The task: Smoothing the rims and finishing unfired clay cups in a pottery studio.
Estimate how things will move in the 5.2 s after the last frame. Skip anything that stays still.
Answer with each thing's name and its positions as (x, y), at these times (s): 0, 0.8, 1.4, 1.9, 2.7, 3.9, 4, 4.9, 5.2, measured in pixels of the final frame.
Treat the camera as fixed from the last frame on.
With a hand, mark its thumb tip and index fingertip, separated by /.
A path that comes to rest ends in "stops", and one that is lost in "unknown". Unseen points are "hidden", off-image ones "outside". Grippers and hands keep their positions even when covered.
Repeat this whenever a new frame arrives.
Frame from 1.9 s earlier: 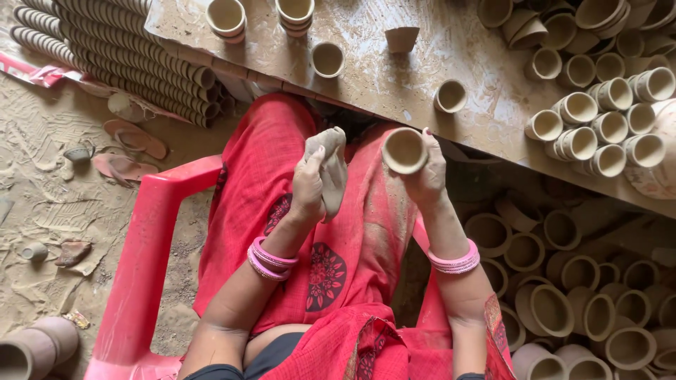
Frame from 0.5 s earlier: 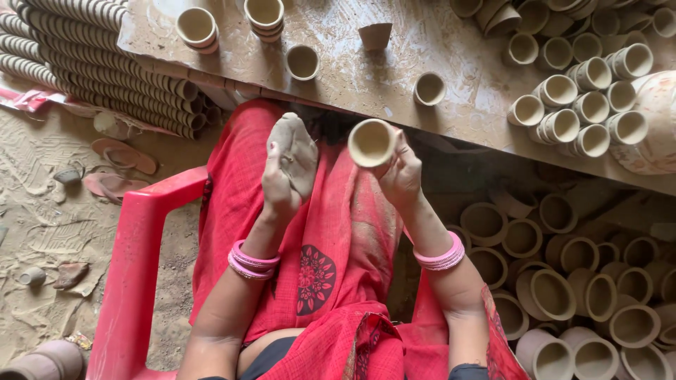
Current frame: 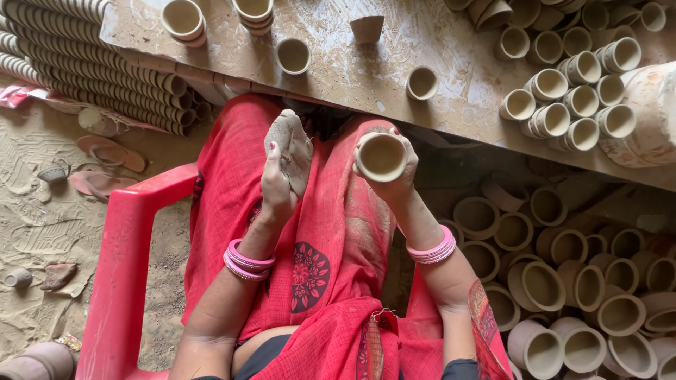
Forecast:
small unfired clay cup: (381, 157) (376, 159) (378, 165) (370, 171) (365, 158) (354, 165) (357, 167) (351, 170) (349, 163)
clay-covered grey sanding sheet: (290, 152) (344, 180) (340, 170) (316, 140) (299, 147) (341, 186) (327, 193) (335, 185) (313, 176)
left hand: (275, 143)/(288, 116) (381, 209)/(390, 179) (380, 192)/(388, 159) (322, 146)/(322, 116) (307, 157)/(303, 124) (352, 186)/(364, 175) (355, 187)/(365, 176) (352, 190)/(361, 180) (349, 181)/(351, 174)
right hand: (404, 134)/(374, 136) (389, 144)/(367, 146) (364, 164)/(361, 152) (348, 172)/(357, 154) (387, 133)/(359, 142) (364, 150)/(344, 147) (371, 144)/(350, 154) (356, 152)/(346, 156) (359, 140)/(347, 155)

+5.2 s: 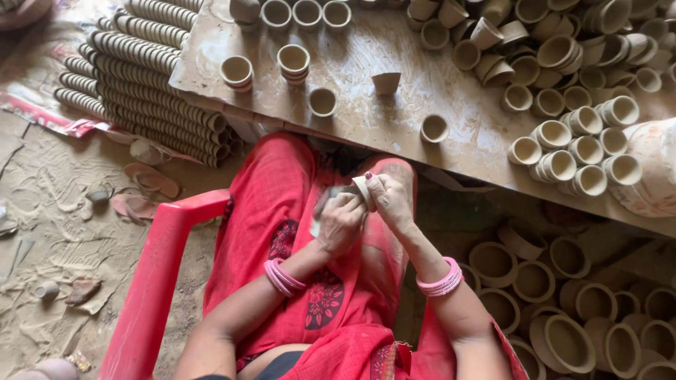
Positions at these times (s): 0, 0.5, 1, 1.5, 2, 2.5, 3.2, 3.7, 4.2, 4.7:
small unfired clay cup: (364, 191) (355, 192) (395, 155) (497, 126) (496, 124) (482, 119) (477, 116) stops
small unfired clay cup: (524, 151) (524, 151) (524, 151) (524, 151) (524, 151) (524, 151) (517, 154) (433, 134) (368, 169) (390, 176)
clay-covered grey sanding sheet: (331, 204) (345, 167) (328, 165) (302, 175) (299, 177) (301, 180) (302, 179) (325, 181) (350, 190) (359, 181)
left hand: (364, 211)/(366, 204) (323, 171)/(340, 159) (311, 153)/(335, 138) (283, 153)/(304, 148) (278, 154)/(299, 151) (282, 158)/(303, 155) (283, 156)/(303, 153) (307, 165)/(331, 163) (350, 174)/(368, 161) (358, 181)/(374, 161)
right hand: (375, 174)/(363, 188) (354, 198)/(356, 173) (375, 177)/(392, 143) (480, 145)/(478, 135) (490, 150)/(482, 142) (462, 146)/(475, 147) (483, 166)/(499, 157) (429, 154)/(436, 152) (363, 198)/(376, 180) (375, 191)/(405, 156)

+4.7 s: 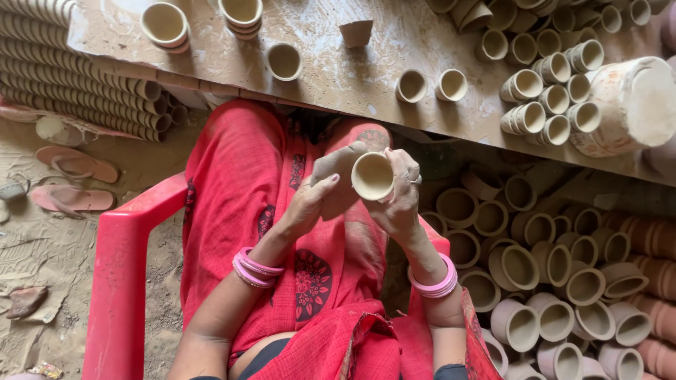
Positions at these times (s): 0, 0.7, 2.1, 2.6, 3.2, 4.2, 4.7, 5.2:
small unfired clay cup: (374, 176) (385, 183) (373, 185) (371, 187) (363, 192) (373, 184) (360, 194) (365, 195)
clay-covered grey sanding sheet: (338, 177) (329, 180) (345, 201) (314, 189) (314, 208) (290, 206) (302, 203) (326, 206)
left hand: (338, 179)/(351, 152) (323, 192)/(335, 165) (350, 210)/(367, 189) (350, 215)/(363, 186) (342, 222)/(359, 199) (287, 214)/(300, 176) (341, 214)/(352, 192) (336, 217)/(352, 196)
right hand: (357, 186)/(388, 153) (371, 173)/(389, 164) (357, 184)/(370, 165) (357, 180)/(370, 165) (343, 193)/(356, 171) (354, 185)/(370, 163) (348, 192)/(353, 171) (351, 206)/(352, 166)

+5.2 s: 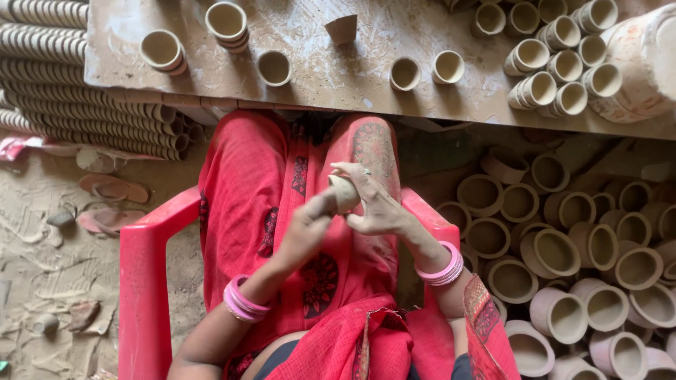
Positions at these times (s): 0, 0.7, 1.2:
small unfired clay cup: (344, 193) (345, 184) (392, 135)
clay-covered grey sanding sheet: (319, 208) (312, 199) (259, 155)
left hand: (330, 219)/(343, 196) (333, 208)/(350, 195) (248, 156)/(253, 124)
right hand: (343, 206)/(337, 167) (351, 166)/(341, 171) (399, 130)/(396, 123)

